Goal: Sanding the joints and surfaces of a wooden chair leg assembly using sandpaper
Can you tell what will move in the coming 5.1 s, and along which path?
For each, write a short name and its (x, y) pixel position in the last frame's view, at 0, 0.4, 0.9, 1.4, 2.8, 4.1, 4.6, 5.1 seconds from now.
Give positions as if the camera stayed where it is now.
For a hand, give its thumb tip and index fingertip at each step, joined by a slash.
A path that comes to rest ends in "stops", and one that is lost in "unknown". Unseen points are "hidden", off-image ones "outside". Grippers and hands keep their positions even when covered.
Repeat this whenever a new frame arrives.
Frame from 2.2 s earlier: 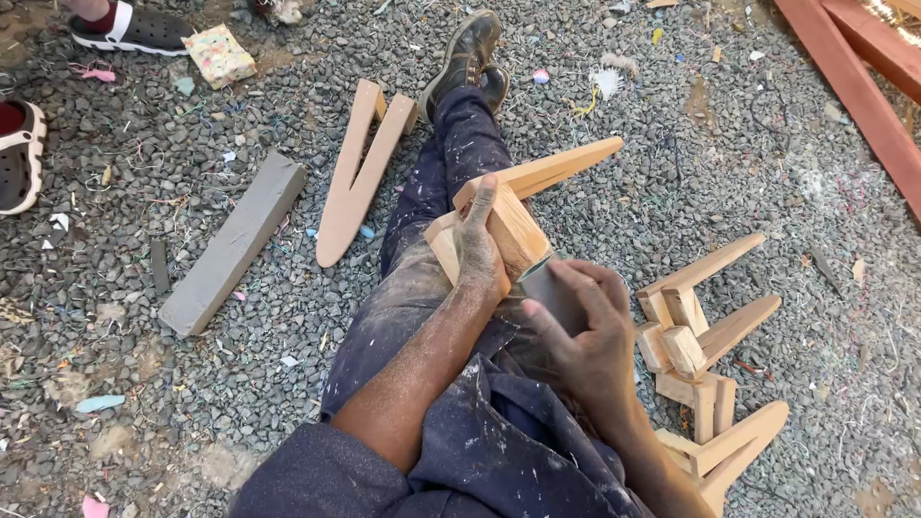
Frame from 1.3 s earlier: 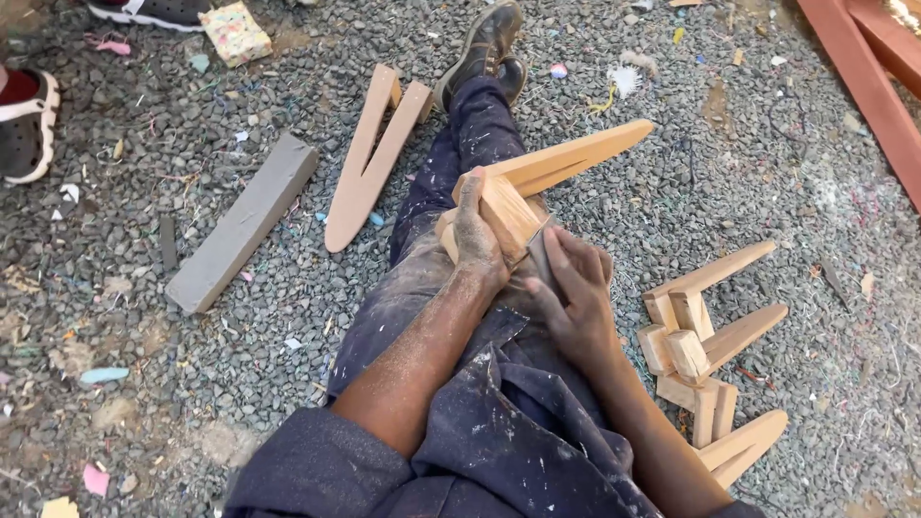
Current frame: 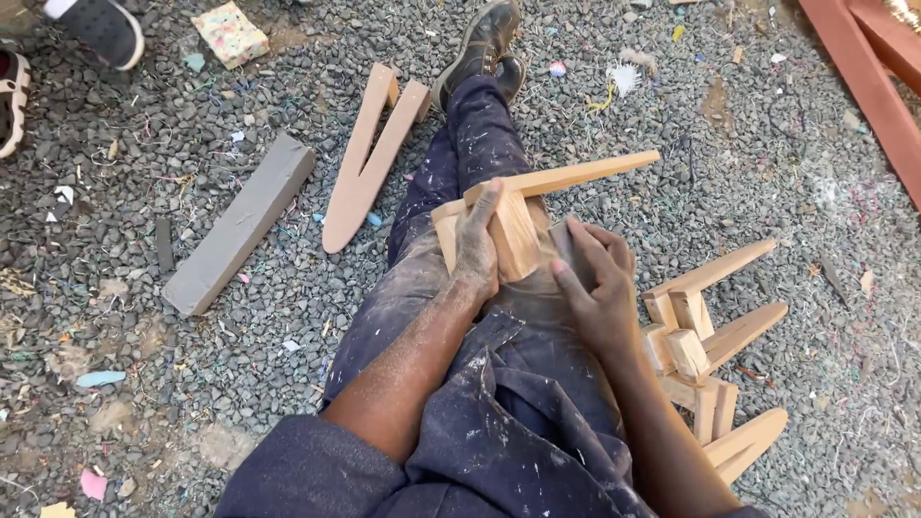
wooden chair leg assembly: (525, 204) (526, 201) (518, 199) (515, 202) (534, 224) (523, 200) (534, 201) (538, 211)
folded gray sandpaper: (564, 249) (539, 256) (521, 272) (541, 266) (595, 197) (524, 220) (508, 245) (509, 266)
left hand: (496, 180)/(492, 191) (489, 183)/(493, 192) (454, 181)/(473, 198) (447, 181)/(473, 199) (552, 206)/(570, 209) (463, 172)/(488, 188) (457, 178)/(481, 195) (477, 182)/(505, 197)
right hand: (552, 264)/(568, 220) (517, 284)/(535, 234) (495, 300)/(513, 246) (520, 274)/(556, 239) (563, 211)/(614, 159) (494, 225)/(529, 196) (484, 260)/(505, 223) (491, 288)/(504, 260)

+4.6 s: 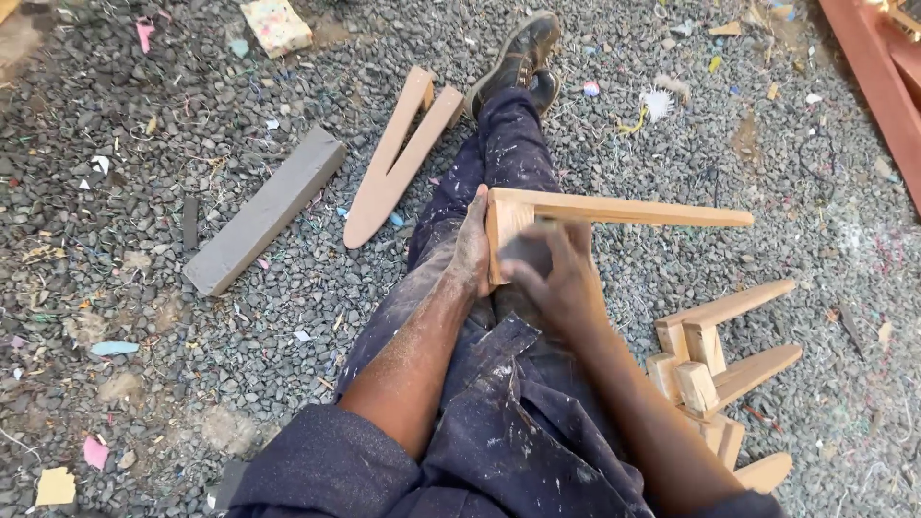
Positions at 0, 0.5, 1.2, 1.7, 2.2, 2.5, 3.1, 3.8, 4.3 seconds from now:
folded gray sandpaper: (528, 256) (527, 277) (511, 278) (533, 268) (541, 281) (529, 221) (520, 275) (555, 239) (550, 250)
left hand: (481, 186)/(501, 205) (500, 192)/(525, 210) (484, 192)/(510, 206) (478, 192)/(504, 201) (472, 186)/(503, 203) (468, 185)/(501, 196) (463, 184)/(501, 197) (474, 185)/(512, 196) (482, 181)/(497, 193)
right hand: (502, 269)/(526, 234) (507, 298)/(522, 271) (491, 299)/(506, 263) (506, 283)/(539, 243) (548, 271)/(528, 250) (530, 229)/(528, 204) (497, 303)/(517, 254) (526, 243)/(577, 200) (522, 252)/(570, 215)

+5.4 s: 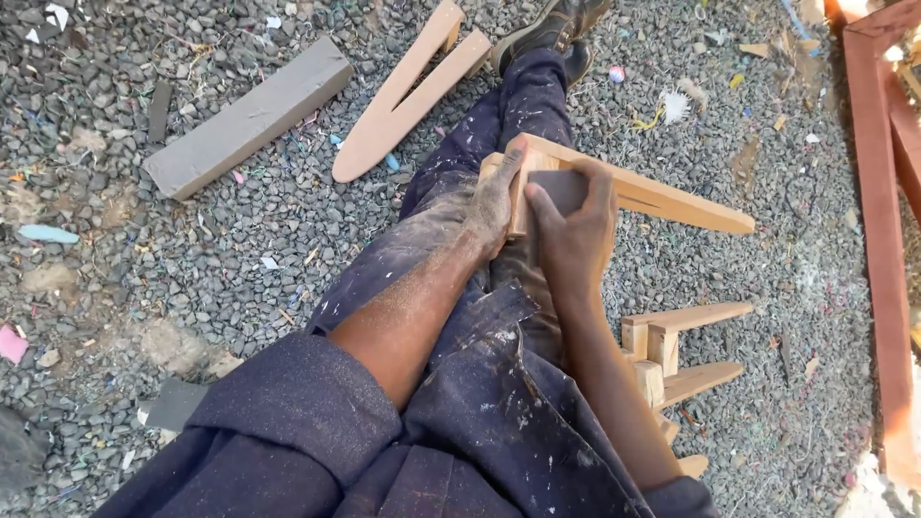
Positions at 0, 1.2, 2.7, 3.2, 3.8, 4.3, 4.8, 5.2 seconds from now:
folded gray sandpaper: (555, 193) (543, 221) (542, 226) (545, 227) (518, 232) (504, 243) (521, 240) (515, 240)
left hand: (520, 143)/(524, 165) (518, 129)/(524, 161) (518, 144)/(521, 172) (515, 137)/(516, 168) (515, 136)/(519, 162) (504, 132)/(516, 161) stops
right hand: (528, 186)/(575, 161) (516, 214)/(553, 196) (512, 219)/(561, 197) (507, 230)/(560, 186) (500, 255)/(516, 197) (493, 274)/(506, 207) (514, 269)/(528, 202) (502, 272)/(515, 206)

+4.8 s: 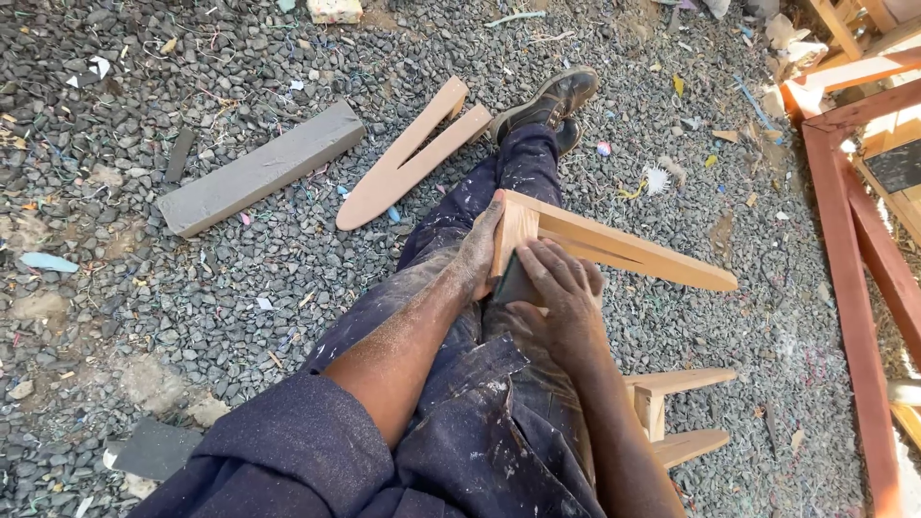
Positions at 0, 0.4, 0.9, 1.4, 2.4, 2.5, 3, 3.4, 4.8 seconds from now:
folded gray sandpaper: (514, 282) (508, 282) (530, 275) (510, 281) (553, 289) (550, 288) (541, 270) (550, 265) (550, 262)
right hand: (507, 310)/(520, 248) (496, 313)/(509, 251) (518, 299)/(538, 242) (496, 312)/(519, 250) (535, 272)/(573, 259) (528, 273)/(569, 256) (513, 252)/(559, 247) (516, 245)/(561, 248) (533, 239)/(572, 247)

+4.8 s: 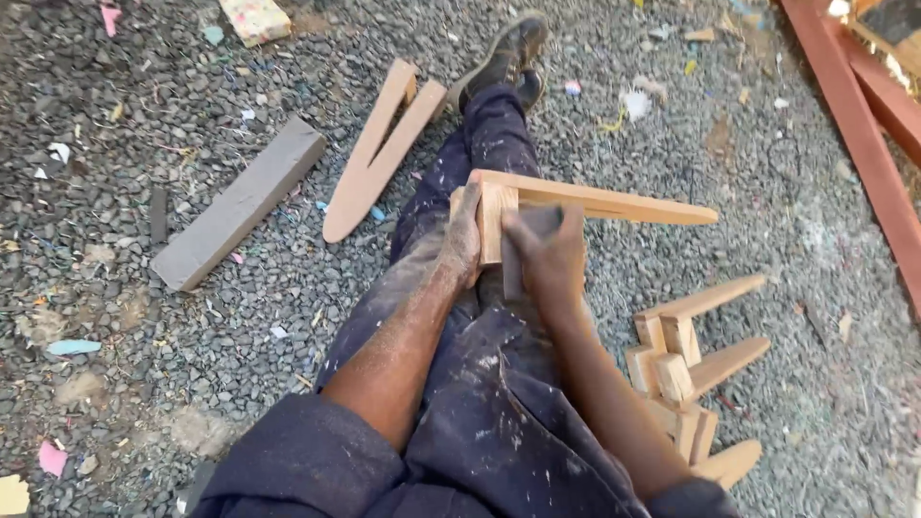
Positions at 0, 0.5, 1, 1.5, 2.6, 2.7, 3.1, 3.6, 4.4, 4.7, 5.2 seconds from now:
folded gray sandpaper: (528, 235) (523, 227) (524, 265) (518, 238) (514, 249) (513, 240) (518, 222) (519, 214) (509, 236) (517, 215) (514, 235)
left hand: (473, 175)/(480, 191) (476, 168)/(481, 181) (472, 175)/(478, 183) (469, 170)/(489, 181) (458, 163)/(492, 189) (457, 166)/(493, 189) (462, 170)/(494, 187) (467, 177)/(487, 189) (465, 161)/(482, 183) (482, 164)/(485, 174) (475, 152)/(479, 177)
right hand: (502, 218)/(548, 212) (495, 214)/(546, 202) (502, 250)/(547, 239) (493, 229)/(539, 213) (492, 239)/(534, 232) (491, 226)/(533, 224) (488, 204)/(529, 213) (497, 197)/(536, 203) (486, 222)/(534, 215) (498, 205)/(543, 204) (490, 221)/(535, 218)

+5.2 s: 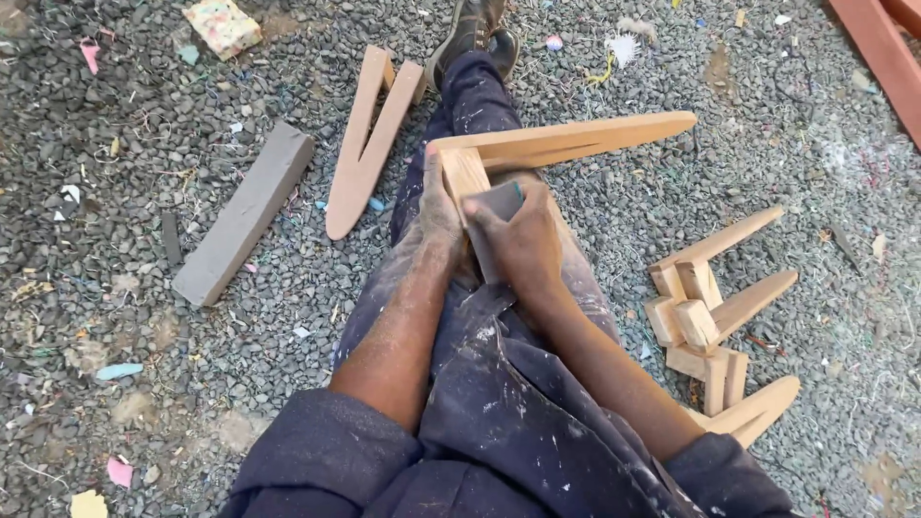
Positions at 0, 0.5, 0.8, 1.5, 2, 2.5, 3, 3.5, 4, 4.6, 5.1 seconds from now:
wooden chair leg assembly: (509, 158) (508, 168) (512, 167) (512, 171) (512, 168) (513, 170) (510, 169) (510, 173) stops
folded gray sandpaper: (492, 213) (497, 201) (506, 233) (489, 184) (495, 190) (495, 218) (494, 237) (499, 247) (510, 223) (491, 184) (496, 198)
left hand: (440, 138)/(456, 161) (443, 148)/(457, 164) (433, 153)/(454, 163) (451, 150)/(456, 162) (452, 150)/(461, 163) (446, 153)/(454, 169) (441, 156)/(451, 167) (445, 157)/(459, 168) (431, 156)/(448, 166) (427, 160)/(462, 170) (423, 165)/(461, 177)
right hand: (464, 203)/(512, 192) (468, 192)/(519, 184) (481, 229)/(528, 211) (465, 180)/(516, 166) (467, 188)/(517, 172) (469, 216)/(518, 193) (469, 229)/(517, 212) (474, 239)/(520, 229) (471, 224)/(527, 204) (461, 183)/(514, 161) (465, 197)/(515, 177)

